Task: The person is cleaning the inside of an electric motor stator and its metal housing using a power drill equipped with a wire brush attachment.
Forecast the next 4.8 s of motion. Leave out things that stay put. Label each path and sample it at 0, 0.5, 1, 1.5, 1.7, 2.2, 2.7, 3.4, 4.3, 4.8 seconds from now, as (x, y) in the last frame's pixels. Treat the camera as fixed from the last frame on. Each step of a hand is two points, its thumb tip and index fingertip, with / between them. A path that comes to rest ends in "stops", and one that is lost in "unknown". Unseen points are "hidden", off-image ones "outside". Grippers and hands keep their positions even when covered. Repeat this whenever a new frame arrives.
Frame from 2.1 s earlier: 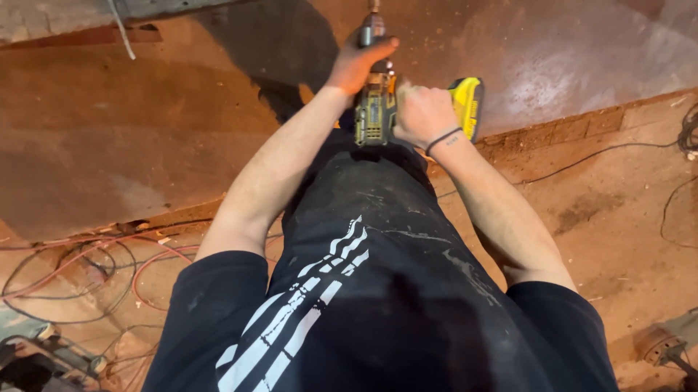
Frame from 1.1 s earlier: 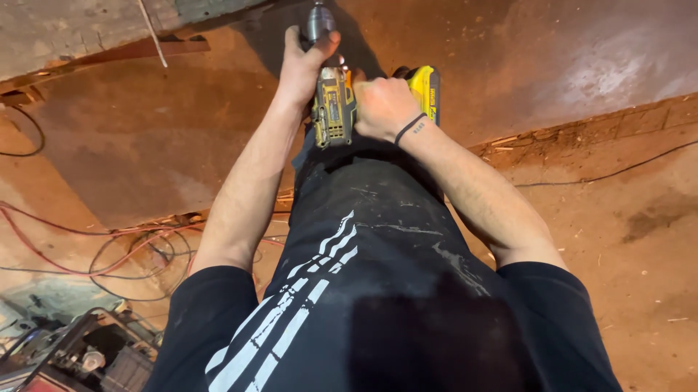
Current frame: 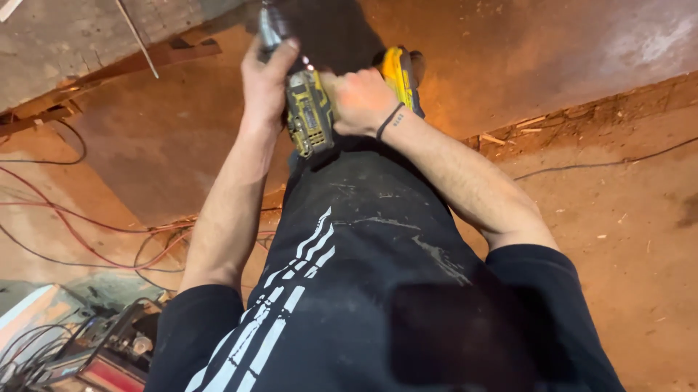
yellow and black cordless drill: (314, 100) (316, 95) (323, 101) (316, 105) (317, 104) (318, 100) (319, 104) (321, 98) (317, 99) (324, 110)
left hand: (296, 40)/(293, 36) (294, 38)/(289, 33) (298, 46)/(290, 40) (291, 49)/(282, 35) (292, 48)/(283, 36) (293, 46)/(286, 36) (305, 57)/(291, 41) (300, 54)/(287, 39) (298, 51)/(288, 41) (305, 53)/(301, 48)
right hand: (339, 111)/(331, 83) (342, 113)/(334, 75) (344, 110)/(333, 77) (341, 113)/(333, 81) (342, 114)/(335, 81) (341, 111)/(335, 79) (346, 113)/(337, 80) (342, 108)/(335, 89) (340, 110)/(340, 97) (346, 109)/(343, 85)

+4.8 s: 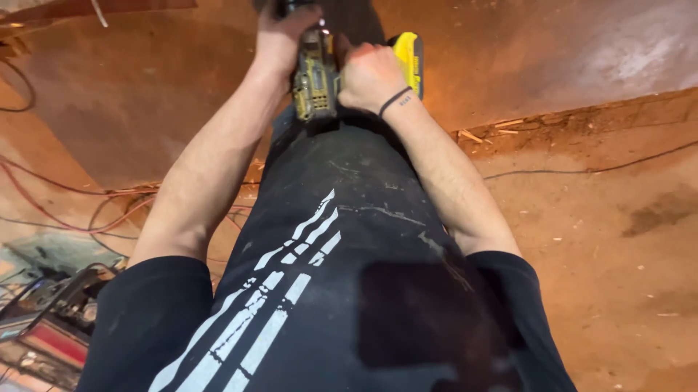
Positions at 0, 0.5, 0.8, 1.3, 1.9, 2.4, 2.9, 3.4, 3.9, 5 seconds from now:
yellow and black cordless drill: (323, 74) (343, 68) (339, 67) (357, 55) (345, 36) (344, 20) (343, 9) outside stops
left hand: (312, 5)/outside (332, 8)/(328, 2) (336, 3)/outside outside outside outside outside outside outside outside
right hand: (347, 77)/(347, 51) (357, 79)/(360, 39) (364, 80)/(362, 34) (379, 70)/(387, 49) (368, 49)/(374, 28) (365, 33)/(370, 5) (362, 22)/outside (360, 11)/outside (363, 10)/outside (360, 15)/outside

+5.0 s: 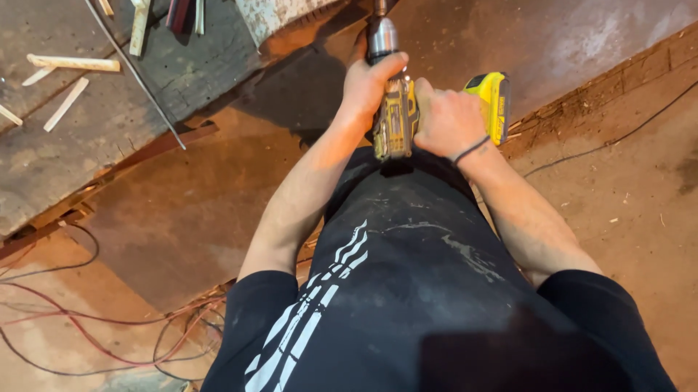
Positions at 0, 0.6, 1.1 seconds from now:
left hand: (401, 56)/(386, 35) (406, 55)/(391, 35) (419, 64)/(407, 41)

